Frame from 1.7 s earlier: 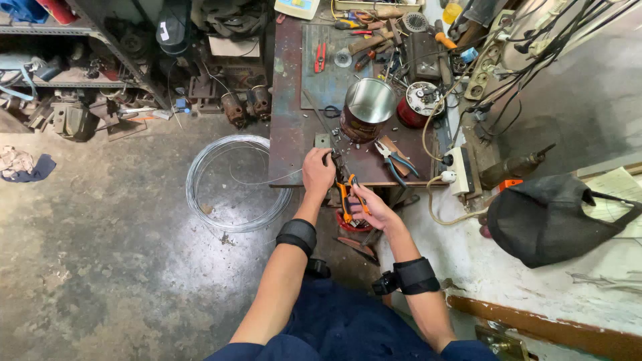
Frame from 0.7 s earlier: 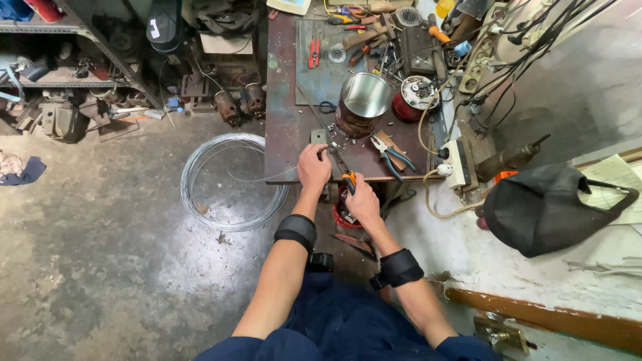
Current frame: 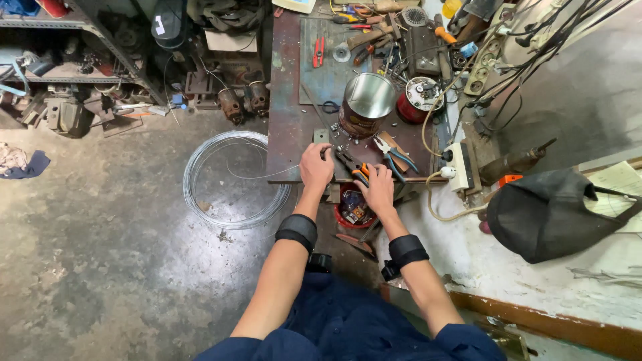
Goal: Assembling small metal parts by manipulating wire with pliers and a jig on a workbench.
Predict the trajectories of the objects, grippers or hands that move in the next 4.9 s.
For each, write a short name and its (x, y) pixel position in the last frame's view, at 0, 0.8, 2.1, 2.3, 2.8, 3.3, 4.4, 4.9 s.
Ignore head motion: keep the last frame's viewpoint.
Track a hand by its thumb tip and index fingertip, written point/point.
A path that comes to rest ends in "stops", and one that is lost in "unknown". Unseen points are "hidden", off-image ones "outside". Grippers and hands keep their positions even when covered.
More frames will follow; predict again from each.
orange-handled cutting pliers: (356, 169) (355, 166) (368, 180) stops
length of thin silver wire: (270, 175) (269, 174) (182, 165) (185, 161) (213, 138) (200, 183) (288, 189) (284, 194)
left hand: (328, 149)/(329, 146) (326, 150)/(327, 145) (199, 138)/(192, 128) (231, 125)/(226, 112) (315, 145)/(313, 143) (311, 140)/(313, 139) (349, 177)/(343, 157) (345, 169)/(344, 151)
right hand: (355, 182)/(369, 163) (351, 177)/(363, 156) (349, 180)/(362, 158) (349, 180)/(361, 159) (350, 180)/(363, 160) (348, 182)/(361, 161) (349, 181)/(362, 160) (345, 169)/(354, 156)

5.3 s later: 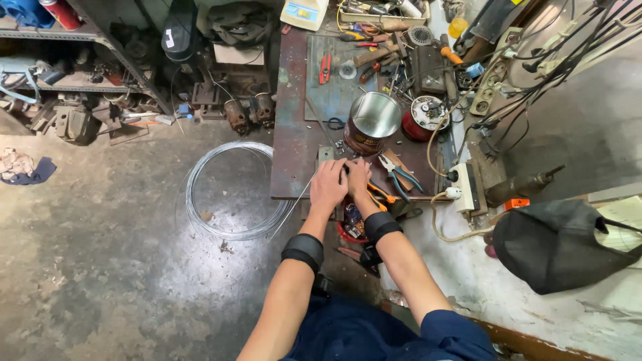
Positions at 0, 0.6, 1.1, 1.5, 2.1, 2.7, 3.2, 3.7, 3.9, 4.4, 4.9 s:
blue-handled combination pliers: (396, 172) (396, 172) (396, 172) (396, 172) (396, 172) (396, 172) (396, 172) (399, 175) (397, 174) (394, 182) (375, 188)
left hand: (343, 172)/(343, 159) (349, 174)/(343, 164) (349, 176)/(348, 166) (349, 174)/(347, 166) (353, 178)/(351, 168) (354, 178)/(351, 168) (354, 178)/(349, 171) (356, 180)/(349, 172) (356, 179)/(349, 172) (354, 179)/(349, 170) (351, 180)/(350, 167)
right hand: (343, 169)/(344, 161) (351, 172)/(354, 166) (351, 176)/(351, 164) (355, 182)/(358, 168) (368, 210)/(378, 187) (356, 189)/(366, 189) (362, 200)/(369, 190) (393, 194)/(403, 176) (398, 187)/(399, 171) (390, 190)/(398, 184) (372, 202)/(376, 190)

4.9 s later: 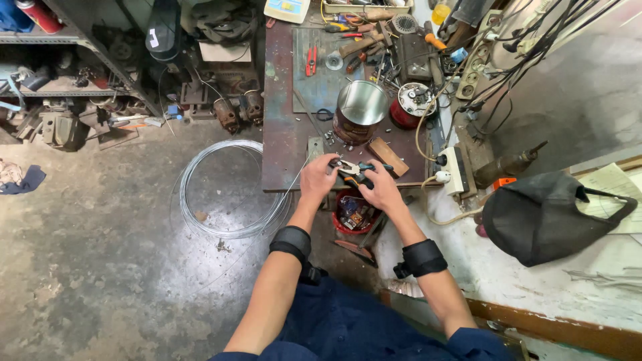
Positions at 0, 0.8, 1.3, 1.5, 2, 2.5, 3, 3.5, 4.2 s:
right hand: (360, 187)/(364, 175) (362, 182)/(365, 156) (359, 183)/(364, 161) (356, 182)/(361, 163) (357, 183)/(363, 164) (358, 183)/(363, 167) (360, 181)/(362, 168) (361, 181)/(364, 164) (361, 183)/(364, 162)

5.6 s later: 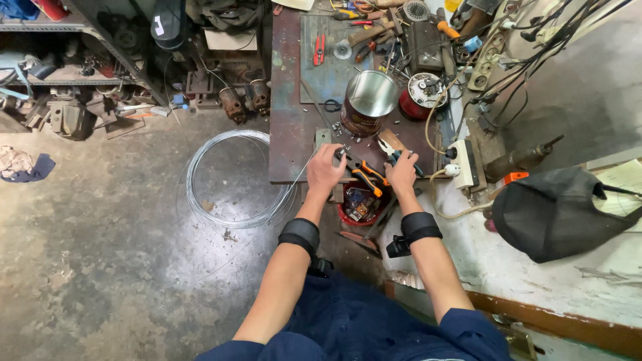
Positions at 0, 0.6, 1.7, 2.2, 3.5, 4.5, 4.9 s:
small coiled metal part: (345, 149) (345, 150) (349, 153) (382, 115) hidden hidden hidden
right hand: (386, 164)/(405, 151) (388, 159)/(404, 147) (350, 156)/(353, 151) (379, 119)/(384, 113) (347, 176)/(360, 152) (347, 185)/(359, 150) (345, 188)/(359, 151)

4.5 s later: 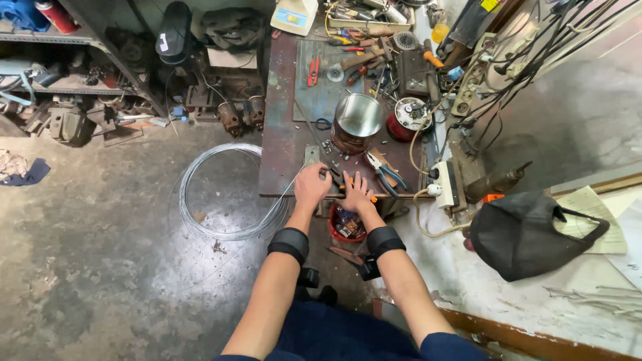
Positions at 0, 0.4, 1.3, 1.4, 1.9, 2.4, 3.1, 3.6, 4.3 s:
length of thin silver wire: (278, 202) (275, 204) (270, 220) (266, 225) (273, 212) (243, 226) (263, 238) (223, 307) (214, 311)
left hand: (327, 173)/(325, 167) (328, 173)/(325, 168) (317, 181)/(306, 160) (317, 175)/(309, 160) (319, 173)/(314, 163) (305, 171)/(308, 165) (299, 209)/(303, 195) stops
right hand: (332, 203)/(345, 169) (329, 206)/(344, 171) (343, 205)/(346, 173) (341, 208)/(347, 175) (342, 203)/(346, 174) (341, 209)/(349, 175) (340, 208)/(349, 173) (330, 206)/(329, 194) (332, 196)/(328, 183)

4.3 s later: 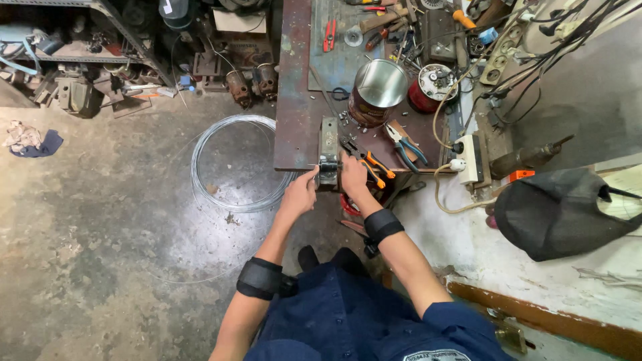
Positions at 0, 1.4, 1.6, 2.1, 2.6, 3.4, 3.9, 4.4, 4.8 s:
length of thin silver wire: (231, 278) (272, 206) (272, 209) (272, 217) stops
metal crank rod of the jig: (341, 162) (344, 151) (342, 144) (342, 148) (342, 149) (345, 177) (346, 190) (352, 163) (351, 144)
right hand: (346, 166)/(343, 152) (347, 154)/(345, 146) (345, 146)/(345, 139) (345, 151)/(344, 147) (343, 151)/(343, 147) (347, 181)/(344, 176) (349, 197)/(349, 191) (359, 162)/(355, 158) (357, 138)/(353, 136)

